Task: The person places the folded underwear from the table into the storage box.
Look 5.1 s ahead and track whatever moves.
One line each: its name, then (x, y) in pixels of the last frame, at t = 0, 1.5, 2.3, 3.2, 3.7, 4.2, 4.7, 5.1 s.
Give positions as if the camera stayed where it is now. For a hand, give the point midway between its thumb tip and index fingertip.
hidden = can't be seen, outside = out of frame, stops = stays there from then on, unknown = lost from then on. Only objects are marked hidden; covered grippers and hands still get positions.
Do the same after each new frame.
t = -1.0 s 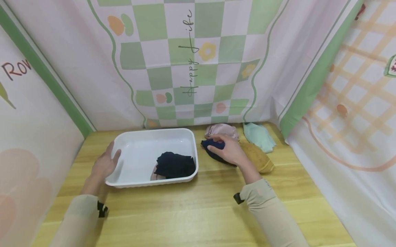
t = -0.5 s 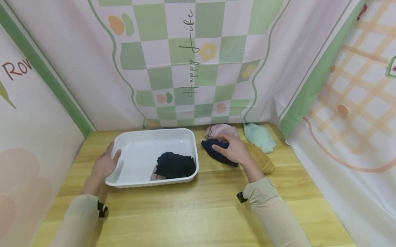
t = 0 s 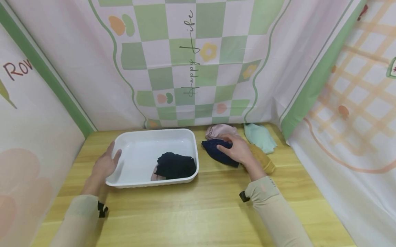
navy blue folded bra: (218, 152) (218, 151) (218, 150) (218, 142) (215, 135) (210, 131) (202, 128) (195, 127)
right hand: (227, 142) (233, 148) (232, 151) (229, 144) (228, 137) (222, 134) (215, 133) (209, 130)

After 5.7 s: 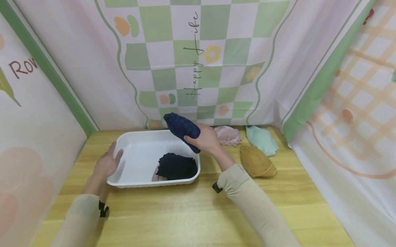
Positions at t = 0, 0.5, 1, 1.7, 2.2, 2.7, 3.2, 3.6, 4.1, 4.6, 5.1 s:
navy blue folded bra: (183, 128) (178, 129) (176, 132) (173, 146) stops
right hand: (197, 132) (193, 133) (191, 136) (188, 144) (188, 142) (191, 139) (195, 138) (198, 139) (205, 140) (212, 140) (215, 141)

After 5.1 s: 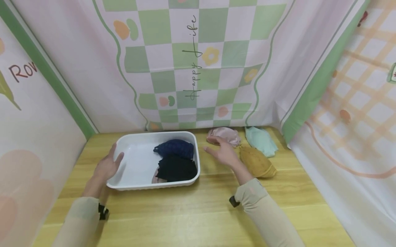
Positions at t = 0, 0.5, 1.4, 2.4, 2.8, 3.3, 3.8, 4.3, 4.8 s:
right hand: (215, 143) (220, 144) (230, 144) (243, 143) (248, 143) (256, 144) (261, 145) (263, 148) (265, 151)

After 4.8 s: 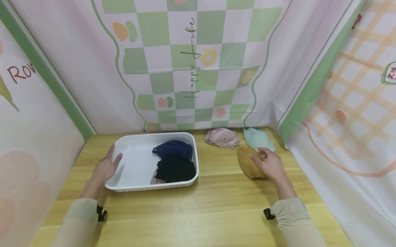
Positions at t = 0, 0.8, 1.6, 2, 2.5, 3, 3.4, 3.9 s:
mustard yellow folded bra: (253, 164) (253, 164) (249, 162) (248, 162) (248, 161) (248, 155) (247, 149) (244, 146)
right hand: (263, 151) (263, 159) (262, 164) (261, 164) (260, 165) (257, 160) (255, 156) (252, 154)

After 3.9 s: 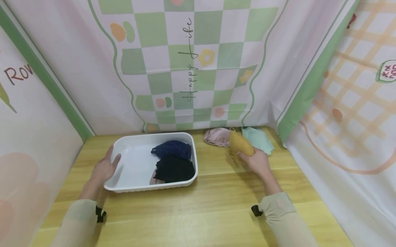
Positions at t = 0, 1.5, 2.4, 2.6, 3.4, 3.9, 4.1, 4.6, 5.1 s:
mustard yellow folded bra: (242, 145) (222, 133) (201, 129) (195, 130) (179, 132) (172, 140) (172, 144) (172, 146) (174, 147)
right hand: (250, 153) (230, 141) (210, 138) (206, 137) (192, 141) (186, 142) (185, 144) (185, 146) (188, 144)

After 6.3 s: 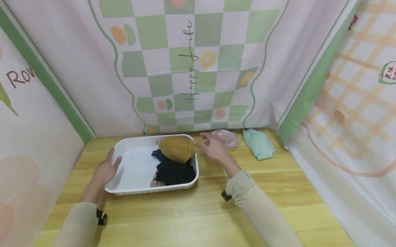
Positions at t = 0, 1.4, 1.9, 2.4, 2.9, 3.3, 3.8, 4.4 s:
right hand: (206, 137) (222, 137) (229, 136) (237, 135) (242, 134) (245, 133) (249, 133) (257, 133)

